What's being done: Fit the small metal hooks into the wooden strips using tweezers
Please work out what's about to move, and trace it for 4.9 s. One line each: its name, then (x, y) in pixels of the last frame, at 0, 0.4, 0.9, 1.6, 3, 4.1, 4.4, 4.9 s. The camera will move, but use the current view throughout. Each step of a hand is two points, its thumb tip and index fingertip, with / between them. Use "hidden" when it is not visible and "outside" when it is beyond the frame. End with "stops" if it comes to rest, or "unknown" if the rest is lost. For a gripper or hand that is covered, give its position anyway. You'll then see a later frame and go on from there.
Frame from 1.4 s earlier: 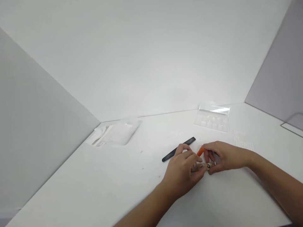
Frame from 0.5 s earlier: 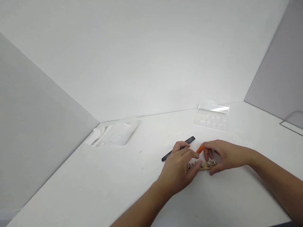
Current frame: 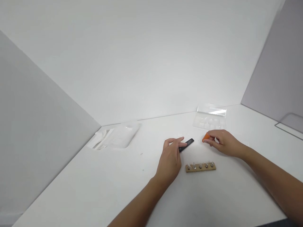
black nail file: (181, 149) (180, 150) (180, 149) (180, 150) (190, 149) stops
left hand: (176, 149)/(184, 138) (179, 149)/(182, 145) (177, 150)/(179, 148) (178, 149)/(178, 148) (187, 150)/(189, 150) (191, 149)/(190, 154) (191, 149)/(191, 154) (188, 147)/(189, 149)
right hand: (204, 140)/(206, 144) (208, 137)/(213, 138) (212, 132)/(216, 133) (204, 133)/(204, 136) (199, 138)/(204, 142) (198, 134)/(203, 142) (197, 136)/(203, 143) (201, 131)/(205, 139)

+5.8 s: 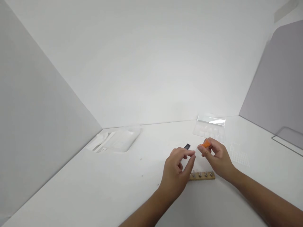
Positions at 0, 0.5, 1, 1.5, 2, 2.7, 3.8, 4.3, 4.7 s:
wooden strip with metal pegs: (201, 176) (201, 176) (201, 176) (201, 176) (201, 176) (201, 176) (204, 176) (207, 178) (208, 178)
small clear nail tip: (197, 148) (194, 154) (198, 159) (198, 160) (195, 159) (198, 161) hidden hidden hidden
left hand: (193, 156)/(196, 155) (195, 154)/(195, 156) (197, 155)/(186, 152) (199, 157)/(190, 156) (199, 157)/(190, 163) (197, 162)/(192, 166) (201, 174)/(205, 174) (205, 174)/(209, 176) (209, 176)/(211, 176)
right hand: (198, 145)/(204, 154) (197, 156)/(194, 161) (198, 162)/(203, 162) (197, 162)/(213, 165) (196, 164)/(212, 167) (204, 167)/(217, 166) (209, 175)/(218, 167) (210, 178)/(216, 167) (211, 181)/(216, 166)

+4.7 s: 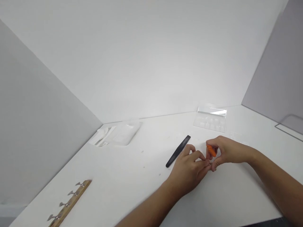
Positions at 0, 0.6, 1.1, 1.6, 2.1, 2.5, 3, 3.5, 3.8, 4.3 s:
black nail file: (178, 151) (178, 151) (178, 151) (178, 151) (178, 151) (178, 151) (180, 149) (175, 137) (170, 134) (169, 132)
wooden strip with metal pegs: (209, 168) (210, 168) (211, 167) (210, 167) (201, 167) stops
left hand: (209, 166)/(211, 166) (206, 165)/(210, 168) (210, 166)/(210, 168) (208, 165)/(211, 169) (205, 176)/(203, 159) (179, 142)/(179, 145) (181, 149)/(180, 148) (173, 138)/(175, 139) (170, 136)/(171, 137) (168, 135)/(169, 135)
right hand: (212, 171)/(216, 157) (213, 175)/(216, 161) (212, 175)/(216, 160) (212, 175)/(215, 161) (213, 174)/(214, 159) (210, 139)/(215, 141) (208, 136)/(209, 134) (214, 133)/(215, 133) (213, 142)/(213, 140) (220, 134)/(218, 133)

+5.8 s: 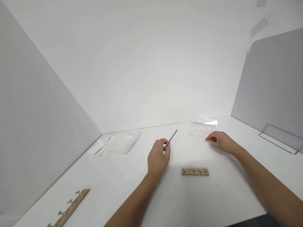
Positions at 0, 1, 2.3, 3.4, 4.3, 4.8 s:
black nail file: (169, 141) (184, 150) (184, 150) (171, 152) stops
small clear nail tip: (205, 141) (192, 145) (188, 150) (187, 150) (187, 151) (190, 154)
left hand: (167, 144)/(169, 145) (183, 151)/(186, 149) (183, 150)/(187, 151) (187, 151)/(187, 151) (187, 151)/(183, 148) (190, 152)/(182, 152)
right hand: (212, 142)/(207, 142) (194, 144)/(199, 145) (190, 146)/(199, 149) (192, 148)/(200, 157) (190, 152)/(203, 163) (190, 155)/(196, 156)

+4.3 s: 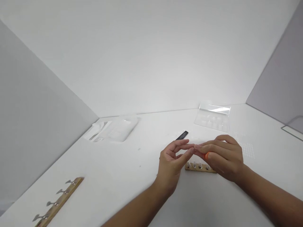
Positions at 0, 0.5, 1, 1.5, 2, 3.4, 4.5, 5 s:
wooden strip with metal pegs: (201, 168) (201, 168) (201, 168) (201, 169) (202, 169) (202, 167) (205, 174) (204, 176)
small clear nail tip: (195, 148) (198, 152) (206, 165) hidden hidden hidden hidden hidden
left hand: (195, 148)/(189, 142) (199, 150)/(187, 146) (204, 167)/(205, 165) (205, 169)/(207, 172) (205, 168)/(208, 169) (203, 166)/(206, 170) (193, 155)/(196, 156) (194, 155)/(196, 156)
right hand: (199, 150)/(217, 167) (198, 153)/(207, 156) (213, 160)/(227, 151) (214, 171)/(221, 160) (213, 175)/(219, 161) (214, 169)/(222, 164) (223, 174)/(223, 160) (215, 173)/(220, 163)

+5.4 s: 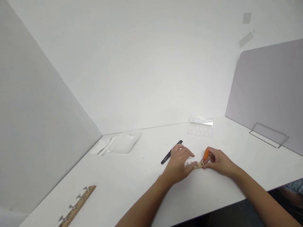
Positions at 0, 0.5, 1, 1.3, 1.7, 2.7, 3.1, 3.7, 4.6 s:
left hand: (194, 161)/(194, 158) (198, 169)/(198, 169) (198, 168)/(198, 170) (198, 168)/(196, 170) (199, 165)/(197, 160) (194, 158)/(197, 159) (195, 157)/(196, 158) (197, 157)/(192, 155) (195, 155)/(187, 156)
right hand: (202, 167)/(205, 161) (200, 165)/(204, 161) (199, 160)/(201, 156) (199, 160)/(202, 156) (199, 157)/(204, 155) (197, 160)/(204, 155) (196, 159)/(202, 155) (197, 161)/(195, 156) (200, 155)/(191, 149)

